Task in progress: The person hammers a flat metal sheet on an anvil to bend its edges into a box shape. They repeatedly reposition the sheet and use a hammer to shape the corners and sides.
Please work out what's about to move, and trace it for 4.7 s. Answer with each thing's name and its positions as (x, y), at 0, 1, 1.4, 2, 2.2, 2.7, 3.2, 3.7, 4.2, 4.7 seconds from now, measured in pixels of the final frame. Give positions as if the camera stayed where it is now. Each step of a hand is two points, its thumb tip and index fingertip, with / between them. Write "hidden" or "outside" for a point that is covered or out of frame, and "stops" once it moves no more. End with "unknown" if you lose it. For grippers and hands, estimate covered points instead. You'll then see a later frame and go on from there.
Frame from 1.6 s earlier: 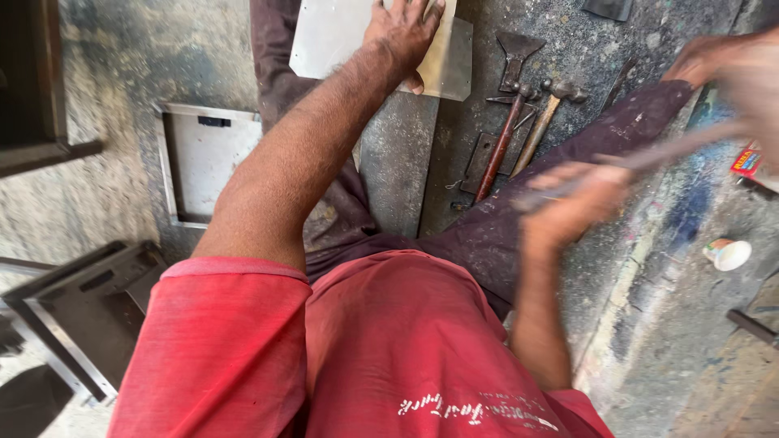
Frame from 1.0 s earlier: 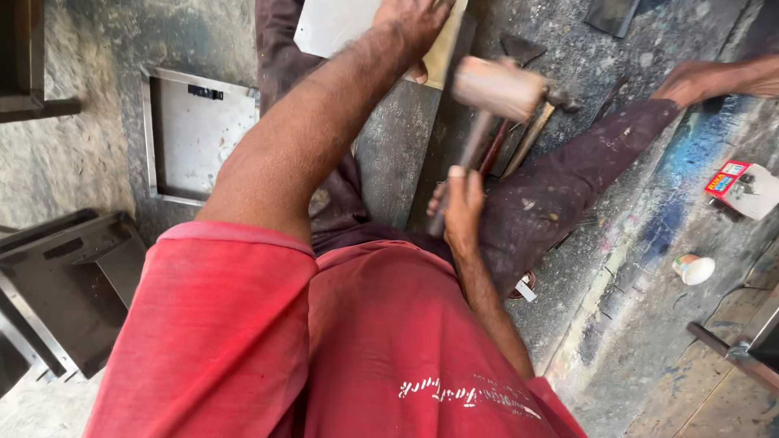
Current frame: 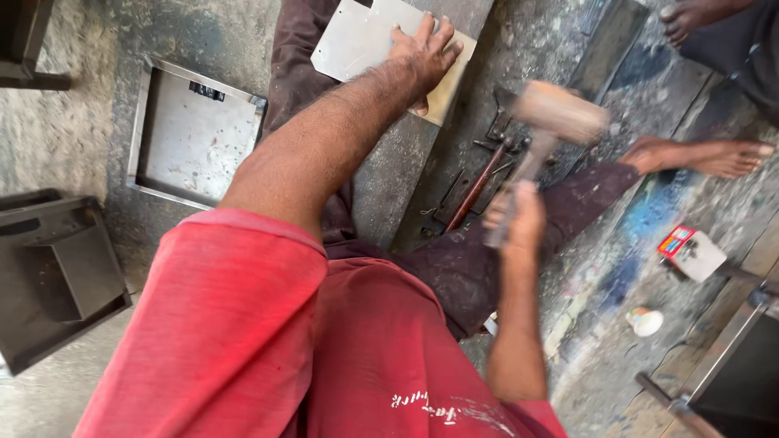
notched metal sheet: (389, 55) (390, 57) (392, 53) (391, 52) (394, 54) (391, 54) (389, 52) (386, 51) (386, 53) (414, 61)
wooden mallet: (554, 125) (528, 121) (486, 131) (526, 87) (551, 122) (506, 132) (585, 205) (489, 124) (490, 133) (465, 165)
left hand: (415, 115)/(459, 39) (418, 116)/(459, 39) (416, 117)/(456, 40) (414, 113)/(445, 28) (413, 112)/(445, 30) (411, 112)/(442, 30) (408, 114)/(438, 30) (405, 113)/(434, 29) (391, 100)/(432, 28) (395, 51)/(425, 38)
right hand: (534, 186)/(512, 190) (523, 166)/(501, 173) (490, 181)/(476, 190) (474, 174)/(476, 174) (481, 186)/(482, 186) (451, 200)/(455, 197) (529, 223)/(507, 221) (498, 176)/(479, 184) (462, 179)/(449, 185) (436, 206)/(438, 209)

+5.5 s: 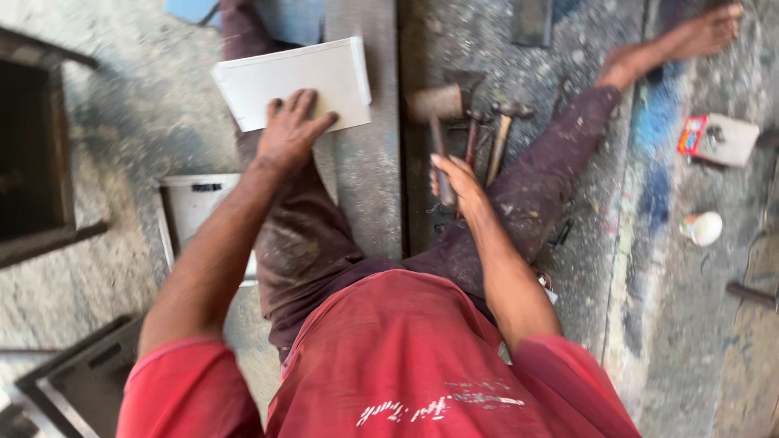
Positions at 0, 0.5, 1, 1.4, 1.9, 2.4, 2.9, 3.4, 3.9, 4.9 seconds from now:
notched metal sheet: (295, 83) (288, 81) (287, 83) (299, 84) (290, 86) (287, 84) (288, 87) (289, 91) (294, 79) (311, 73)
red-handled ball-peen hammer: (472, 142) (472, 142) (472, 142) (472, 142) (457, 154) (480, 164) (441, 237) (441, 237) (441, 237) (464, 202)
flat steel bar: hidden hidden hidden (436, 164) (374, 81) stops
wide-blade steel chisel: (465, 84) (465, 84) (465, 84) (465, 84) (465, 84) (465, 84) (465, 84) (466, 85) (507, 109) (344, 78)
left hand: (301, 135)/(335, 114) (282, 135)/(325, 120) (288, 135)/(326, 121) (303, 132)/(334, 116) (307, 146)/(329, 119) (319, 145)/(318, 116) (322, 143)/(318, 116) (324, 145)/(318, 121) (347, 145)/(340, 116) (357, 78)/(357, 75)
right hand: (430, 154)/(431, 160) (475, 175)/(491, 158) (459, 170)/(478, 170) (437, 191)/(442, 185) (440, 143)/(454, 141) (468, 172)/(475, 169) (461, 196)/(463, 189) (455, 123)/(476, 106) (509, 131)/(523, 110) (481, 234)/(483, 219)

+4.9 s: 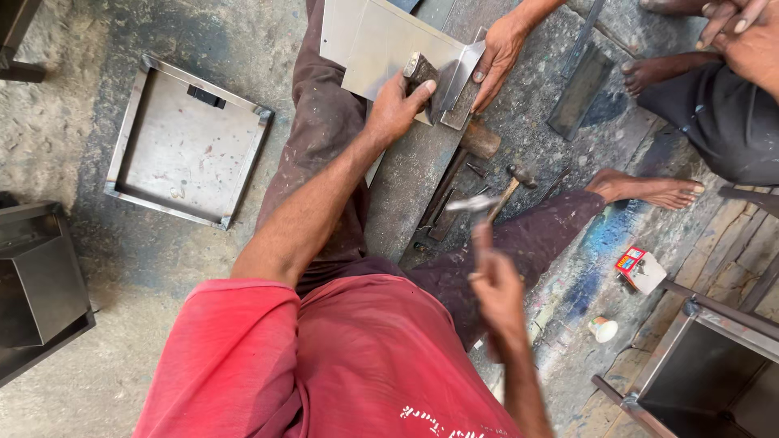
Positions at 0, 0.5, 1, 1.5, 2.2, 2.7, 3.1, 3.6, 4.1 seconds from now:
notched metal sheet: (389, 51) (390, 50) (393, 48) (391, 44) (396, 42) (390, 40) (386, 38) stops
red-handled ball-peen hammer: (483, 243) (465, 49) (599, 64) (658, 71) (536, 64) (716, 106) (774, 160) (730, 100) (519, 99)
wide-blade steel chisel: (421, 75) (429, 74) (434, 75) (447, 72) (454, 61) (466, 43) (470, 43) (475, 43) (461, 68)
left hand: (433, 82)/(427, 78) (444, 79)/(425, 87) (449, 84)/(432, 90) (458, 82)/(438, 82) (464, 63)/(444, 63) (471, 50)/(450, 50) (470, 51)/(450, 48) (472, 51)/(453, 45) (458, 69)/(437, 70)
right hand: (474, 275)/(478, 261) (499, 116)/(503, 70) (520, 104)/(509, 71) (576, 121)/(595, 68) (541, 118)/(553, 97) (602, 126)/(626, 96) (585, 121)/(600, 96) (596, 128)/(615, 104) (537, 134)/(559, 113)

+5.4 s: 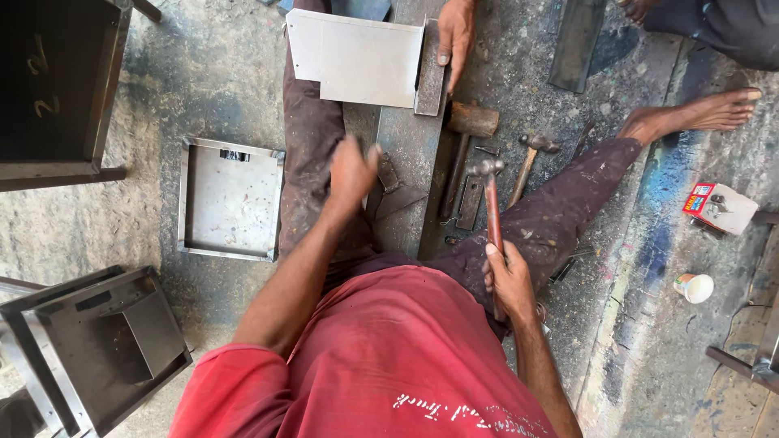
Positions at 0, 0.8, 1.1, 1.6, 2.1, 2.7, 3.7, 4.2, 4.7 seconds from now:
notched metal sheet: (359, 58) (370, 76) (408, 73) (418, 76) (419, 73) (411, 72) (355, 74) (347, 81) (387, 64)
red-handled ball-peen hammer: (493, 225) (469, 130) (462, 119) (481, 99) (453, 148) (435, 154) (477, 151) (444, 220) (501, 188)
left hand: (382, 149)/(361, 144) (378, 106)/(370, 101) (407, 105)/(397, 108) (416, 110)/(404, 85) (411, 109)/(400, 71) (411, 107)/(395, 69) (368, 96)/(355, 86) (358, 101)/(342, 91) (392, 101)/(385, 93)
right hand: (490, 247)/(484, 248) (467, 174)/(471, 165) (474, 158)/(484, 121) (483, 152)/(496, 116) (465, 191)/(473, 160) (441, 191)/(449, 161) (470, 179)/(482, 153) (449, 236)/(444, 214) (489, 211)/(507, 188)

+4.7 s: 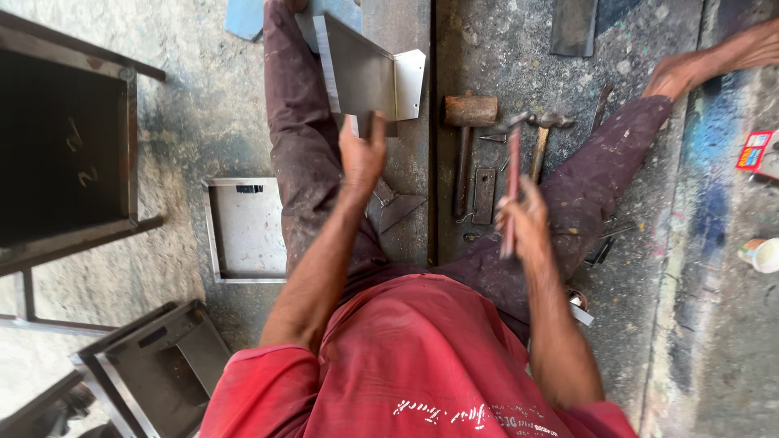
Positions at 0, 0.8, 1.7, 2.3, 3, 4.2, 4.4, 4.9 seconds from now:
notched metal sheet: (368, 75) (404, 74) (421, 110) (424, 107) (426, 111) (424, 105) stops
wooden mallet: (470, 120) (467, 124) (473, 108) (473, 105) (512, 83) (567, 71) (591, 56) (606, 85)
red-handled ball-peen hammer: (512, 176) (552, 118) stops
left hand: (378, 112)/(371, 105) (414, 101)/(414, 101) (418, 110)/(400, 74) (423, 109)/(402, 72) (422, 112)/(401, 75) (409, 114)/(397, 75) stops
right hand: (502, 203)/(520, 175) (450, 188)/(466, 178) (475, 164)/(463, 163) (470, 163)/(465, 162) (491, 175)/(495, 162) (525, 165)/(521, 161) (549, 155)/(544, 145) (558, 136)/(562, 117)

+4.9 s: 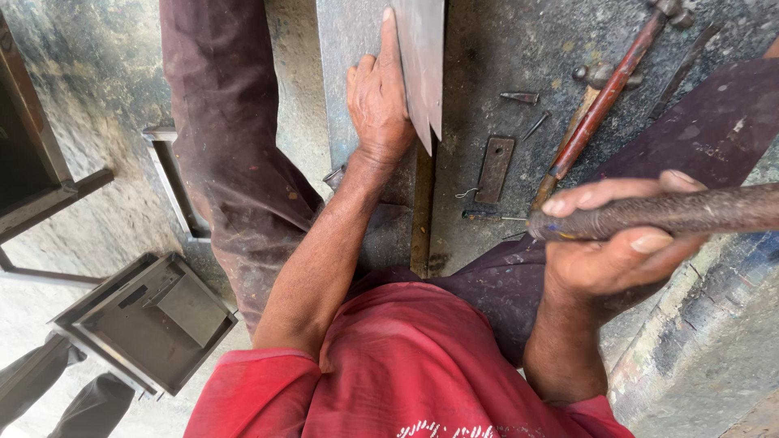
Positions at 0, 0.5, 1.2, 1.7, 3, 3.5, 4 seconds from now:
notched metal sheet: (421, 63) (414, 52) (410, 52) (417, 44) (426, 15) (424, 17) (423, 1)
wooden mallet: (718, 209) (631, 33) (726, 103) (517, 51) (499, 41) (538, 15) outside
left hand: (403, 69)/(379, 16) (403, 66)/(378, 14) (402, 65)/(377, 13) (403, 63)/(377, 10) (418, 60)/(381, 8) stops
right hand: (605, 190)/(621, 146) (551, 160)/(542, 152) (570, 173)/(544, 164) (490, 154)/(479, 161) (494, 137)/(470, 150) (537, 113)/(500, 128) (505, 79)/(489, 93)

